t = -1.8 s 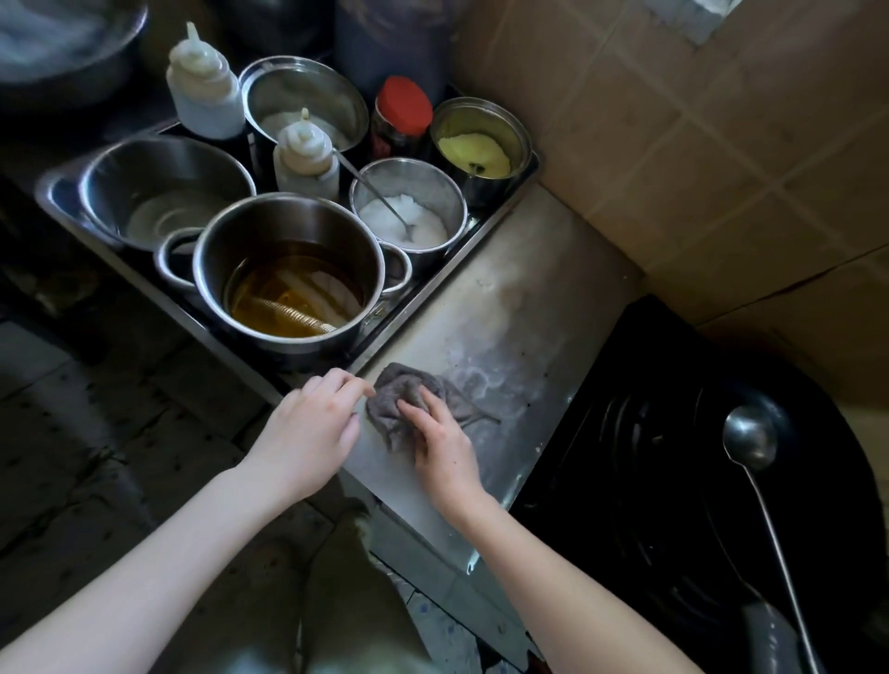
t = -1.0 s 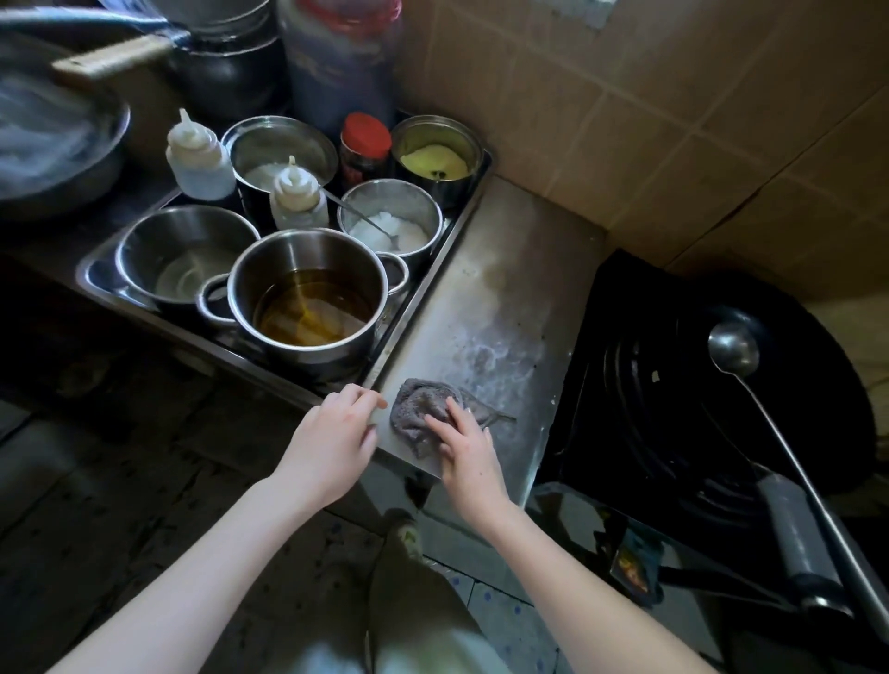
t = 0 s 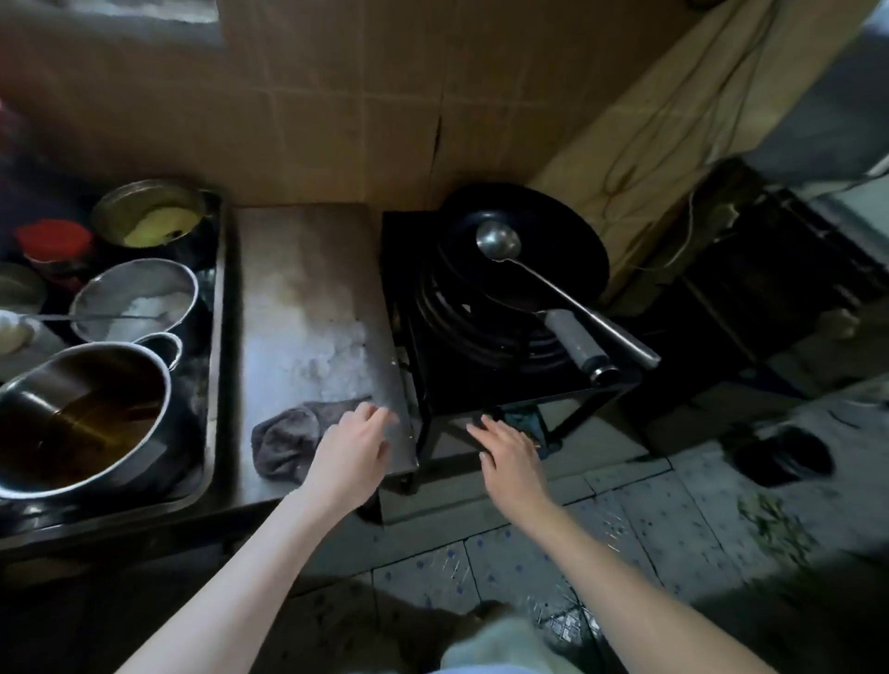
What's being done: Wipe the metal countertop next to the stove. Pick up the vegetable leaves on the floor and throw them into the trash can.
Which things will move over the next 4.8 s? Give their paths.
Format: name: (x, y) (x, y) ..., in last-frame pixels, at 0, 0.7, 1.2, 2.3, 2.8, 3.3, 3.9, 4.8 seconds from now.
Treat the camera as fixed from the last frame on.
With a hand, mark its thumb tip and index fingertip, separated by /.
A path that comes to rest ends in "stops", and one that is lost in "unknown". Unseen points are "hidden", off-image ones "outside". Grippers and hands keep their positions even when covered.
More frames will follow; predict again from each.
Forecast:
left hand: (383, 436)/(394, 412) (635, 445)/(643, 433) (829, 475)/(838, 468) outside outside outside outside (783, 493)/(788, 494)
right hand: (484, 445)/(470, 415) (718, 505)/(704, 470) outside outside outside outside outside (833, 551)/(835, 543)

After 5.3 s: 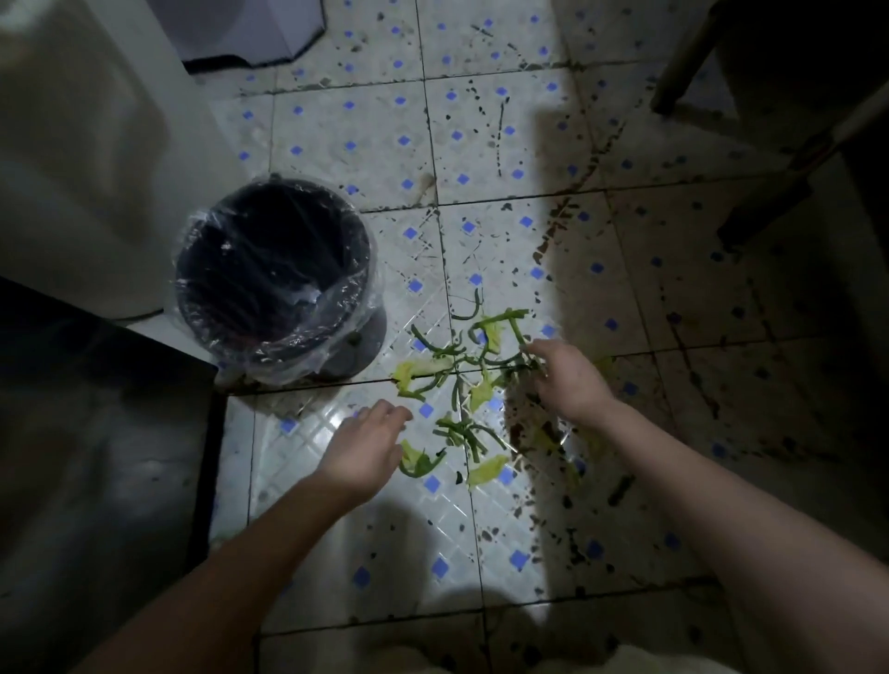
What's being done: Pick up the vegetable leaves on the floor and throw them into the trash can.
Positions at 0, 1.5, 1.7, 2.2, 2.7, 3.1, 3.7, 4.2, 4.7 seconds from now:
small leaf with curved stem: (418, 461) (411, 446) (405, 444) (416, 428) (421, 356) (326, 260) hidden hidden hidden
small bunch of dark green stems: (454, 431) (442, 435) (438, 445) (458, 434) (501, 351) (461, 292) (287, 247) hidden hidden
left hand: (402, 437)/(412, 406) (382, 455)/(402, 441) (379, 453)/(398, 440) (392, 443)/(410, 425) (398, 369)/(412, 347) (303, 286)/(318, 256) (227, 309)/(227, 280) (236, 307)/(230, 283) (348, 305)/(347, 278)
right hand: (538, 376)/(519, 345) (462, 442)/(448, 421) (472, 447)/(446, 431) (493, 444)/(468, 429) (527, 355)/(504, 353) (487, 293)/(464, 285) (329, 246)/(312, 236) (341, 258)/(320, 233) (465, 278)/(443, 248)

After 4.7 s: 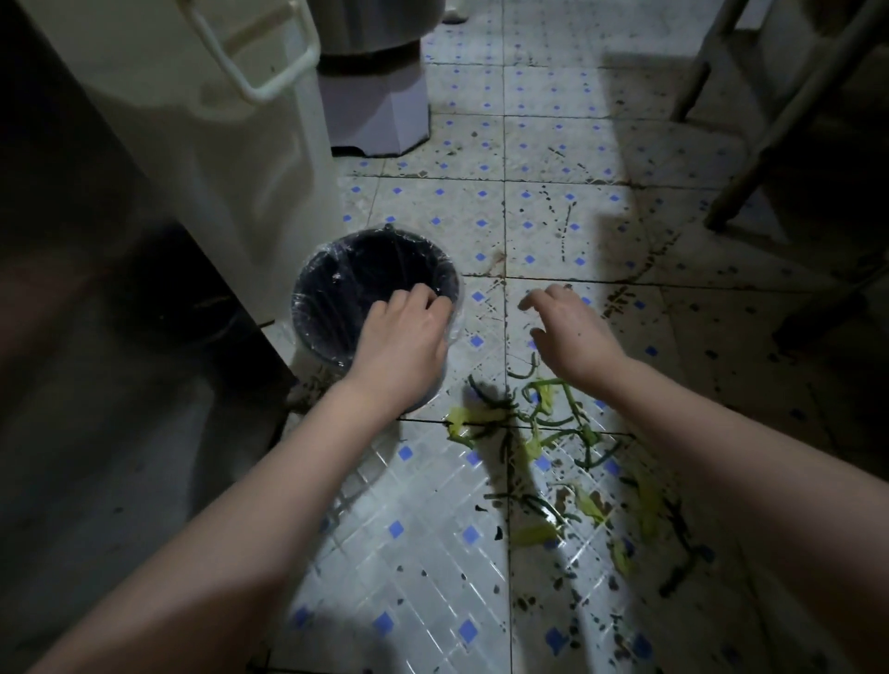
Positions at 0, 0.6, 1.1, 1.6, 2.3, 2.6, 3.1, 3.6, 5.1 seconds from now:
pale leaf scrap: (465, 418) hidden hidden hidden (470, 409) (466, 407) (485, 399) (497, 340) hidden
curved dark green stem: (485, 396) (485, 396) (485, 396) (485, 396) (477, 391) (480, 409) (501, 393) (527, 338) hidden
left hand: (439, 327)/(441, 306) (486, 390)/(495, 375) (485, 424)/(489, 400) (456, 431)/(487, 407) (436, 415)/(459, 399) (426, 413)/(456, 396) (448, 407)/(474, 385) (438, 359)/(472, 333) (368, 346)/(393, 312)
right hand: (538, 326)/(522, 298) (580, 380)/(559, 358) (576, 399)/(563, 389) (560, 400)/(549, 393) (510, 421)/(483, 389) (513, 424)/(493, 412) (541, 403)/(517, 392) (576, 342)/(547, 336) (498, 299)/(485, 284)

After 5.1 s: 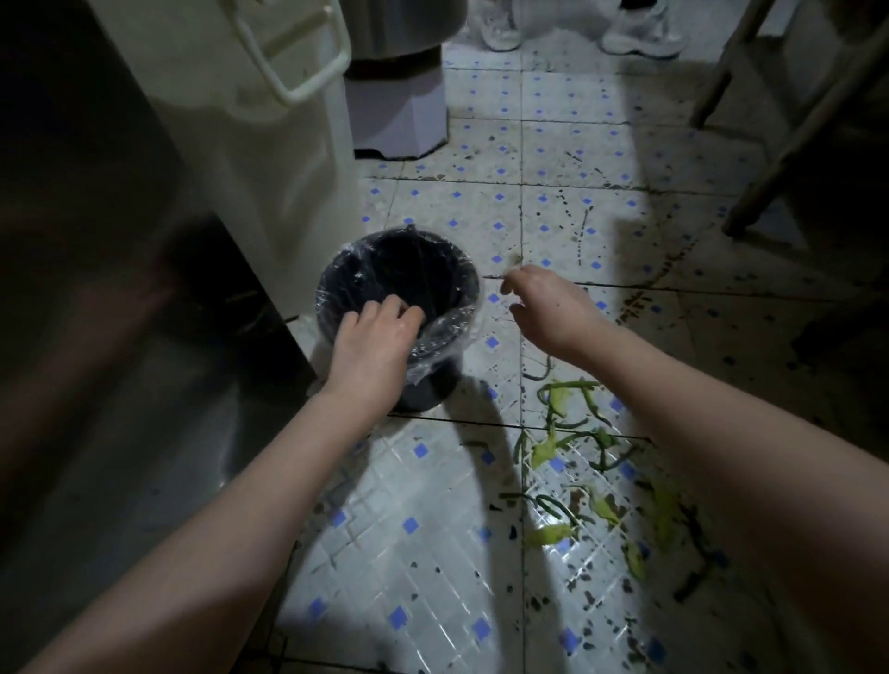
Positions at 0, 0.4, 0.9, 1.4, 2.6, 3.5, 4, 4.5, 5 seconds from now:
few thin green stems: (475, 443) (475, 443) (475, 443) hidden (521, 449) (527, 491) (530, 489) (520, 489) (514, 488)
left hand: (390, 342)/(415, 309) (475, 345)/(510, 316) (466, 444)/(488, 417) (454, 446)/(481, 428) (495, 442)/(522, 426) (513, 493)/(526, 476) (489, 520)/(524, 479) (488, 478)/(512, 475) (483, 478)/(509, 475)
right hand: (518, 298)/(505, 284) (605, 337)/(592, 320) (594, 407)/(571, 389) (589, 439)/(567, 422) (622, 446)/(601, 432) (623, 455)/(599, 437) (605, 475)/(585, 459) (549, 540)/(545, 492) (572, 530)/(535, 504)

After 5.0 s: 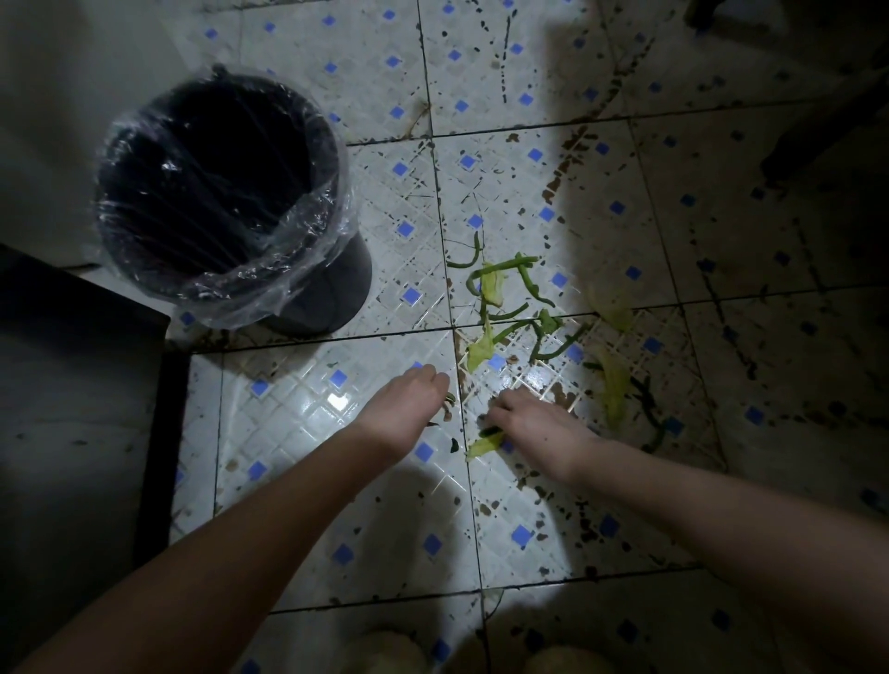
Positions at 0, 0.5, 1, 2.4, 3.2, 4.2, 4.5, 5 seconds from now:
few thin green stems: (449, 400) (442, 391) (447, 341) hidden hidden hidden hidden hidden
yellow-green leaf with stems: (486, 442) (490, 453) (508, 376) (227, 219) hidden hidden hidden hidden
long green stalk with pale leaf: (497, 272) (497, 272) (497, 272) (497, 272) (497, 272) (497, 272) (508, 272) (515, 285)
left hand: (411, 398)/(441, 387) (409, 391)/(432, 382) (406, 356)/(431, 331) (113, 288)/(110, 233) (350, 201)/(374, 148) (493, 278)/(478, 244) (504, 287)/(489, 254) (485, 291)/(497, 281)
right hand: (517, 430)/(476, 411) (525, 425)/(486, 419) (539, 362)/(518, 359) (248, 167)/(216, 153) (544, 192)/(523, 167) (566, 280)/(552, 268) (582, 285)/(575, 277) (580, 293)/(565, 273)

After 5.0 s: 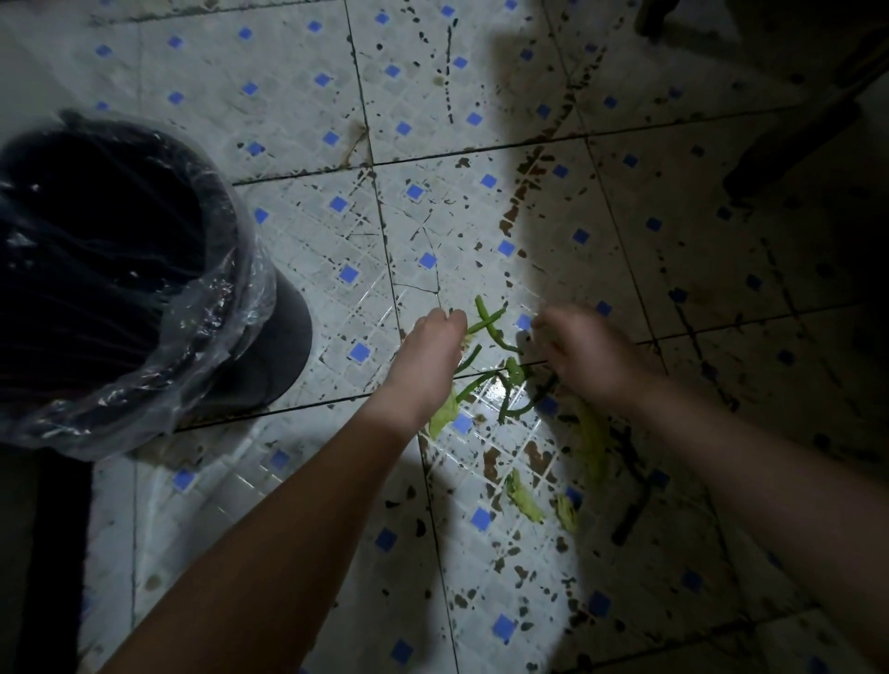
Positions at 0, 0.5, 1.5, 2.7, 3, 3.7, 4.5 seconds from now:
long green stalk with pale leaf: (478, 327) (432, 313) (395, 351) (385, 353) (401, 336) (238, 218) hidden
handful of green stems and leaf: (447, 410) (447, 410) (440, 412) (476, 396) (489, 366) (421, 235) (130, 317)
left hand: (443, 343)/(456, 331) (393, 331)/(407, 319) (345, 381)/(364, 366) (327, 401)/(348, 376) (330, 402)/(359, 363) (127, 290)/(140, 243) outside
right hand: (548, 343)/(531, 320) (491, 340)/(483, 319) (448, 421)/(429, 393) (508, 390)/(476, 382) (514, 362)/(488, 355) (448, 236)/(424, 223) (118, 283)/(80, 236)

